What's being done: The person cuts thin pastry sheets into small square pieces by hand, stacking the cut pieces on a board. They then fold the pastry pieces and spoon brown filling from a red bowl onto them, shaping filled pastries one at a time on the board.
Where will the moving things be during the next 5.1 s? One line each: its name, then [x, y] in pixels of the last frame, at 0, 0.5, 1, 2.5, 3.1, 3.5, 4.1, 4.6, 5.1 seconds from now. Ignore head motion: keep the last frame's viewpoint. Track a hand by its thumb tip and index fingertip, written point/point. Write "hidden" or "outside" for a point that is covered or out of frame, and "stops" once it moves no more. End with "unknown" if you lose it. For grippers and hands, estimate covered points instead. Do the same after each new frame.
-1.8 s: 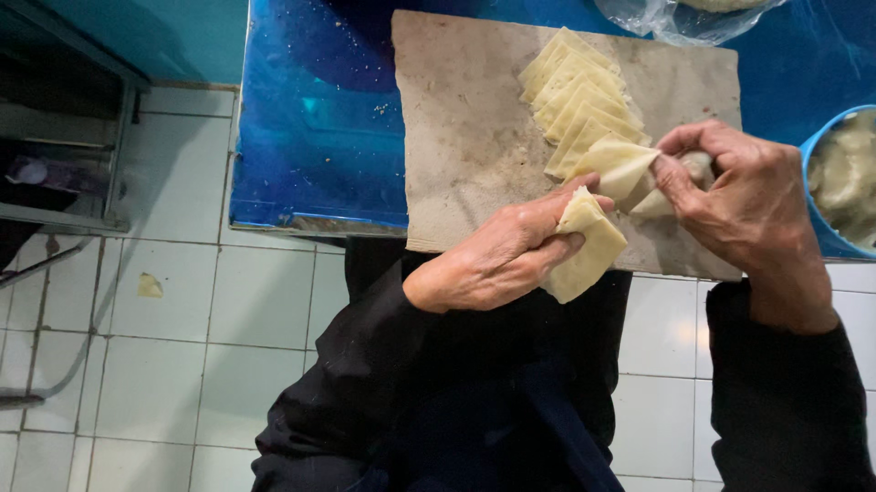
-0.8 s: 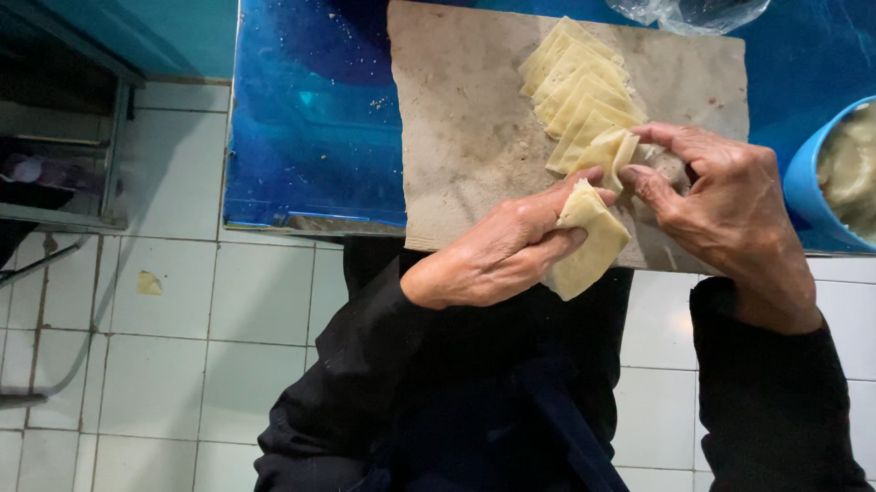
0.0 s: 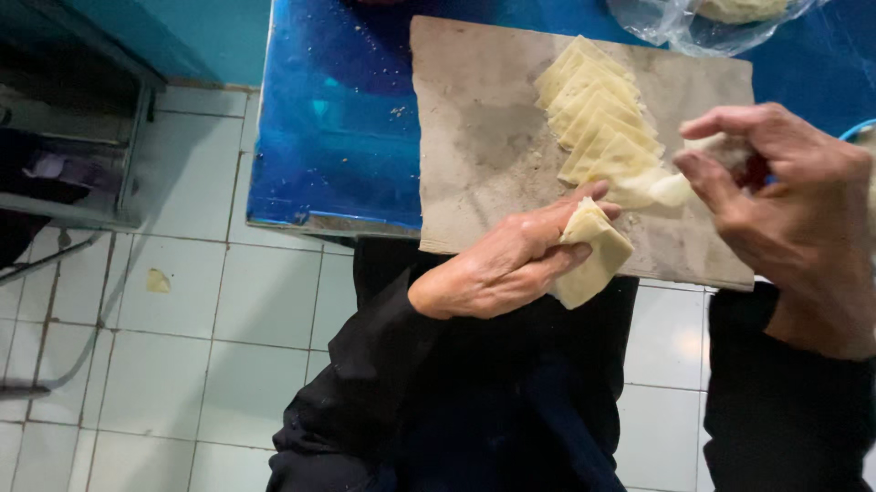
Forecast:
stack of pastry squares: [591, 254] [532, 337] [517, 362] [562, 337] [556, 349] [539, 351] [527, 350] [515, 350] [510, 349]
thin pastry square: [654, 189] [661, 119] [625, 181] [635, 193] [635, 193] [635, 193] [635, 193] [635, 193] hidden
thin pastry square: hidden hidden hidden [567, 334] [671, 258] [646, 191] [681, 214] [739, 138] [637, 206]
left hand: [588, 251]/[621, 221] [510, 342]/[554, 303] [505, 361]/[534, 324] [566, 355]/[571, 294] [543, 357]/[567, 302] [526, 359]/[551, 308] [515, 363]/[539, 310] [504, 362]/[526, 309] [502, 360]/[518, 306]
right hand: [683, 165]/[696, 134] [650, 142]/[664, 89] [663, 201]/[647, 182] [589, 356]/[586, 338] [722, 251]/[710, 242] [667, 222]/[677, 215] [719, 191]/[705, 190] [735, 164]/[745, 159] [638, 238]/[651, 230]

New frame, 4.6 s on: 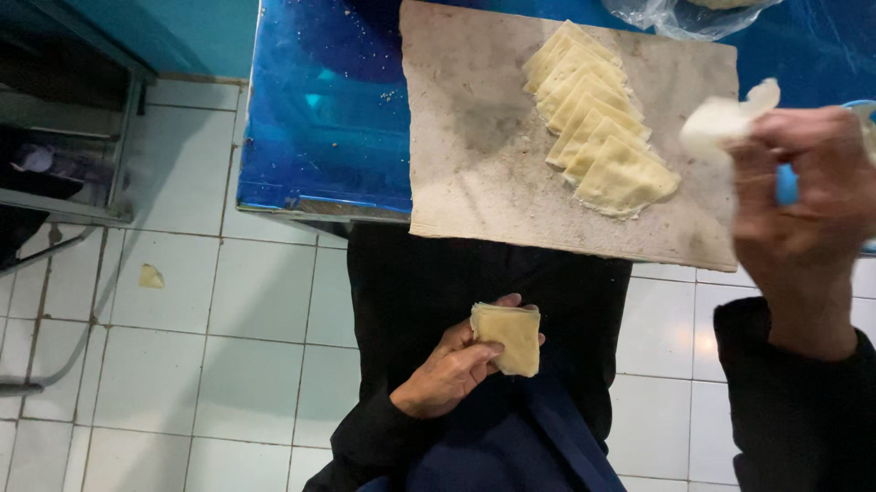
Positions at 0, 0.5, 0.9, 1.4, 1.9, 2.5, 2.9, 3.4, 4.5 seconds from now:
thin pastry square: [725, 123] [626, 192] [611, 192] [611, 193] [615, 192] [617, 192] [620, 186] [624, 182] [628, 185]
right hand: [721, 148]/[731, 144] [628, 224]/[640, 216] [642, 179]/[655, 170] [657, 197]/[671, 189] [671, 199]/[683, 191] [647, 207]/[657, 200] [587, 224]/[603, 215] [580, 228]/[595, 217] [600, 227]/[609, 225]

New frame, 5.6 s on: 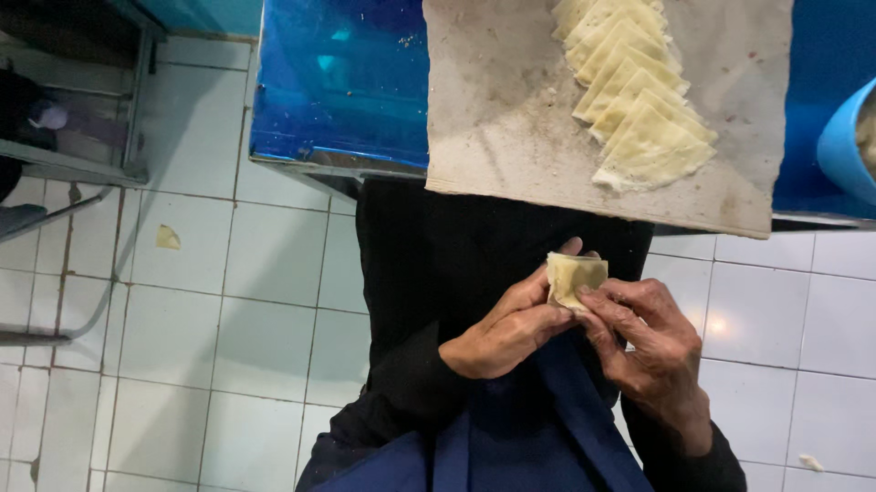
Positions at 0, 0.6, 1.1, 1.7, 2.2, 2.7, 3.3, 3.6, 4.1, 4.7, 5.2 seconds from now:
stack of pastry squares: [576, 280] [580, 296] [572, 296] [564, 302] [549, 301] [540, 299] [537, 298] [540, 298] [560, 287] [566, 294] [564, 308]
thin pastry square: [580, 284] [586, 297] [575, 293] [566, 290] [699, 121] [657, 166] [654, 160] [651, 169] [659, 170] stops
left hand: [563, 316]/[578, 247] [577, 312]/[587, 251] [576, 309]/[598, 280] [559, 310]/[583, 280] [545, 307]/[561, 263] [535, 306]/[551, 263] [532, 302]/[548, 260] [537, 301]/[553, 260] [554, 306]/[564, 247] [563, 308]/[583, 261] [552, 311]/[579, 282]
right hand: [583, 315]/[585, 291] [615, 319]/[611, 309] [595, 325]/[600, 294] [584, 310]/[585, 289] [722, 138]/[732, 128] [674, 191]/[668, 184] [665, 183]/[663, 179] [665, 198]/[662, 191] [598, 307]/[610, 281] [575, 317]/[583, 297] [609, 312]/[605, 284]

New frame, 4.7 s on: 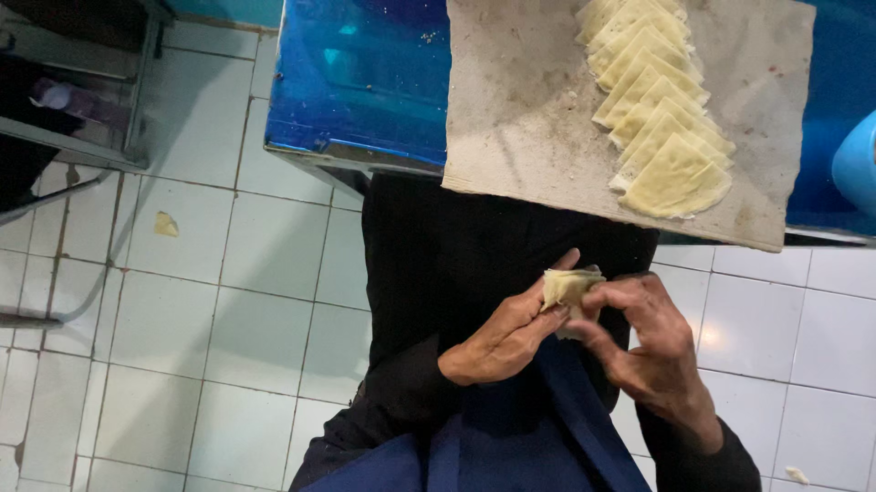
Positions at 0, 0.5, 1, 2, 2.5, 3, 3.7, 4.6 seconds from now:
stack of pastry squares: [571, 298] [569, 311] [532, 309] [441, 94] stops
thin pastry square: [575, 294] [574, 303] [707, 209] [670, 195] [684, 194] stops
left hand: [567, 311]/[588, 266] [555, 315]/[583, 286] [506, 304]/[539, 257] [584, 244]/[624, 181] [599, 265]/[631, 204] [602, 266]/[637, 179] [622, 212]/[642, 185] [609, 208]/[642, 191]
right hand: [578, 321]/[588, 301] [611, 318]/[608, 289] [737, 233]/[752, 214] [656, 229]/[691, 196] [846, 258]/outside [806, 242]/outside [666, 187]/[692, 169] [657, 87]/[723, 9]

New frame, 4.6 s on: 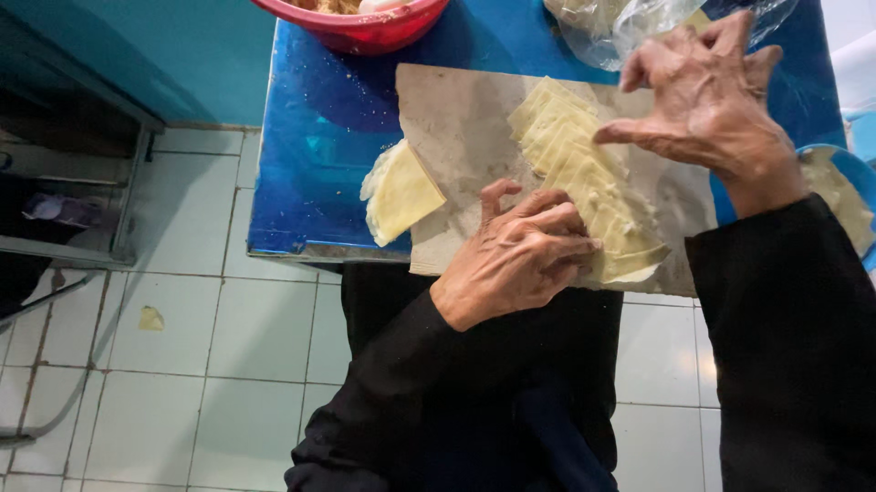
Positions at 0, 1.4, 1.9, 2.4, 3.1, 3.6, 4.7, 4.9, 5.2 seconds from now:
left hand: [570, 268]/[596, 251] [567, 276]/[598, 227] [557, 217]/[556, 156] [563, 221]/[563, 161] [554, 218]/[560, 158] [548, 219]/[551, 159] [556, 217]/[556, 158] [565, 217]/[564, 155] [570, 221]/[566, 158]
right hand: [597, 156]/[638, 90] [579, 167]/[604, 79] [568, 156]/[588, 67] [551, 121]/[593, 41] [816, 244]/[826, 209] [756, 275]/[782, 252] [758, 261]/[806, 233] [636, 181]/[650, 162] [571, 138]/[590, 116]

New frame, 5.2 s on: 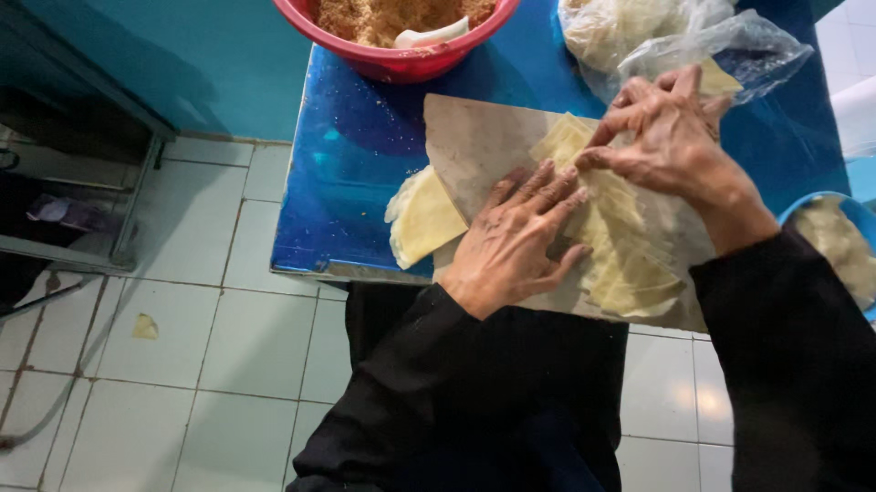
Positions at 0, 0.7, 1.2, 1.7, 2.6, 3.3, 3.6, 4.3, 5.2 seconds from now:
left hand: [582, 251]/[580, 190] [588, 253]/[586, 191] [587, 253]/[586, 192] [586, 252]/[585, 191] [593, 251]/[571, 185] [606, 264]/[573, 198] [604, 289]/[573, 196] stops
right hand: [582, 170]/[601, 150] [579, 113]/[609, 92] [575, 133]/[592, 116] [602, 185]/[620, 156] [605, 214]/[632, 148] [631, 187]/[660, 125] [629, 248]/[637, 162] [664, 231]/[666, 139] [651, 283]/[643, 183]

